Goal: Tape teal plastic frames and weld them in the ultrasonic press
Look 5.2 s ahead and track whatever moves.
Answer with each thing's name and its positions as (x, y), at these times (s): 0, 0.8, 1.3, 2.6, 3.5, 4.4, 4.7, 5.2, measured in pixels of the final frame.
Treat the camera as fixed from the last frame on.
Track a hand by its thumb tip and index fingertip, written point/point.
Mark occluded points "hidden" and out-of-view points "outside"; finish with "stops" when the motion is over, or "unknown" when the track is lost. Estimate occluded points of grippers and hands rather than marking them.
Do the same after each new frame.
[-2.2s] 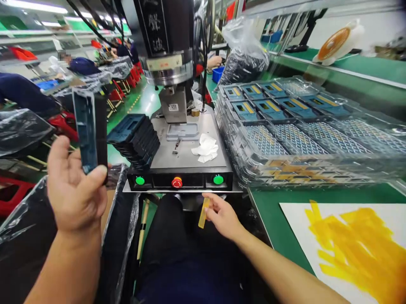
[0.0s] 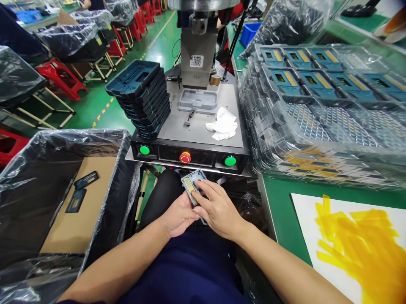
teal plastic frame: (196, 191) (196, 154) (200, 98) (200, 97) (200, 97) (200, 97) (200, 97) (197, 94)
yellow tape strip: (192, 191) (190, 155) (197, 102) (194, 100) (194, 100) hidden hidden (193, 96)
left hand: (202, 218)/(203, 186) (188, 196)/(187, 178) (176, 197)/(177, 190) (172, 191)/(171, 185) (170, 179)/(166, 168) (175, 193)/(179, 187) (173, 192)/(178, 187) (172, 191)/(178, 186)
right hand: (194, 207)/(192, 194) (204, 172)/(206, 149) (204, 108)/(210, 91) (200, 121)/(198, 114) (228, 159)/(223, 162) (208, 111)/(208, 109) (201, 103)/(206, 101) (202, 98)/(207, 100)

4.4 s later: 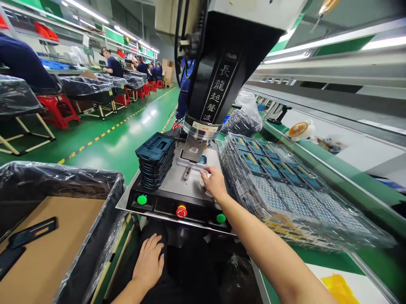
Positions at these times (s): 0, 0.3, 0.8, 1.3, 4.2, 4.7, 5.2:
teal plastic frame: (198, 159) (198, 159) (192, 155) (197, 161) (291, 151) (284, 150) (285, 154)
yellow tape strip: hidden hidden (190, 156) (194, 164) (295, 151) (291, 153) (287, 154)
right hand: (202, 172)/(202, 170) (195, 163)/(199, 162) (196, 159)/(199, 160) (203, 167)/(205, 170) (290, 155)/(302, 158) (288, 155)/(302, 160) (317, 162)/(315, 163)

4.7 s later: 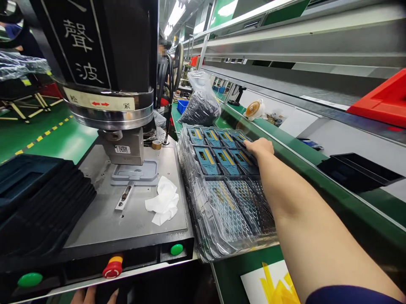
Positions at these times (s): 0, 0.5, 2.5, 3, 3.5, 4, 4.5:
teal plastic frame: (22, 182) (22, 182) outside outside outside outside outside
right hand: (243, 141)/(257, 144) (269, 148)/(268, 149) outside outside/(157, 293) outside outside outside

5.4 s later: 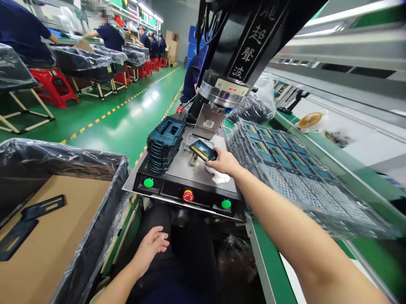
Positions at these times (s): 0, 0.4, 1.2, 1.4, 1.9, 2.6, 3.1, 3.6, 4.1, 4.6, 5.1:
teal plastic frame: (204, 150) (204, 143) (201, 143) (201, 143) (201, 143) (201, 143) (201, 143) (201, 143) (199, 141) (200, 143) (200, 203)
yellow tape strip: (200, 154) (200, 145) (197, 145) (197, 145) (197, 145) hidden hidden hidden (196, 143) (197, 145) (203, 197)
left hand: (167, 232)/(165, 228) (162, 230)/(164, 226) (164, 227)/(163, 225) (159, 217)/(154, 209) (168, 204)/(161, 183) (167, 234)/(168, 223) (167, 234)/(166, 222) (166, 233)/(167, 223) (164, 231)/(167, 223) (163, 231)/(167, 222) (165, 218)/(164, 214)
right hand: (207, 163)/(212, 151) (208, 150)/(207, 144) (205, 157)/(206, 151) (209, 193)/(206, 187) (224, 207)/(220, 208) (219, 212)/(215, 214) (217, 212)/(214, 213) (214, 174)/(212, 171) (203, 147)/(206, 144) (204, 147)/(202, 150) (210, 195)/(213, 204)

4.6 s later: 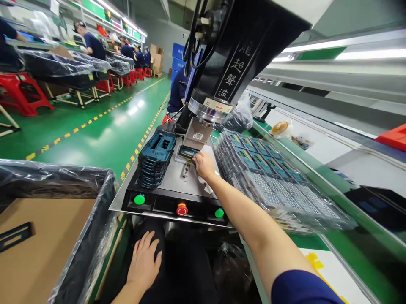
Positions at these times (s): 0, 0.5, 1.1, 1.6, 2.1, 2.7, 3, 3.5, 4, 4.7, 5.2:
teal plastic frame: (189, 154) (193, 216) (188, 258) (184, 253) (180, 255) (270, 177) (264, 184) stops
yellow tape strip: (187, 156) (195, 209) (186, 248) (183, 245) (178, 244) (278, 175) (270, 183) (266, 184) stops
teal plastic frame: (159, 146) (159, 146) (159, 146) (159, 146) (159, 146) (159, 146) (159, 146) (159, 146) (158, 146) (186, 296) (186, 268)
left hand: (156, 251)/(159, 241) (158, 238)/(156, 232) (185, 240)/(179, 251) (195, 255)/(171, 225) (175, 234)/(172, 231) (159, 245)/(155, 246) (159, 246)/(155, 246) (158, 249)/(156, 246) (154, 253)/(154, 249) (175, 251)/(177, 248) (181, 268)/(180, 253)
right hand: (193, 158)/(192, 160) (204, 209)/(207, 216) (195, 252)/(194, 250) (198, 248)/(187, 241) (196, 285)/(187, 244) (268, 189)/(283, 180) (263, 185)/(275, 187) (217, 174)/(217, 165) (163, 165)/(161, 163) outside (297, 251)/(295, 247)

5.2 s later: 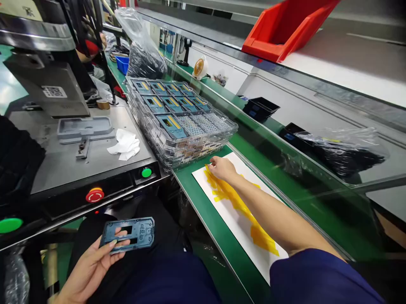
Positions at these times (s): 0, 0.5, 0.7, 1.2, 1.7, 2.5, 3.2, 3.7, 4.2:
teal plastic frame: (128, 235) (126, 237) (127, 233) (120, 224) (114, 222) (108, 229) (83, 136) (88, 124) (84, 124)
yellow tape strip: hidden hidden (213, 165) (126, 223) (113, 234) (106, 238) (78, 144) (84, 129) (80, 129)
left hand: (118, 241)/(119, 227) (114, 240)/(118, 233) (116, 239)/(118, 231) (106, 232)/(113, 223) (115, 236)/(109, 227) (109, 234)/(107, 225) (81, 246)/(90, 242) (75, 245)/(88, 238) (82, 239)/(94, 234)
right hand: (210, 164)/(210, 162) (212, 165)/(211, 159) (216, 160)/(212, 156) (139, 211)/(145, 208) (127, 222)/(134, 218) (133, 230)/(117, 207) (95, 150)/(91, 129) (95, 132)/(95, 123) (89, 126)/(91, 121)

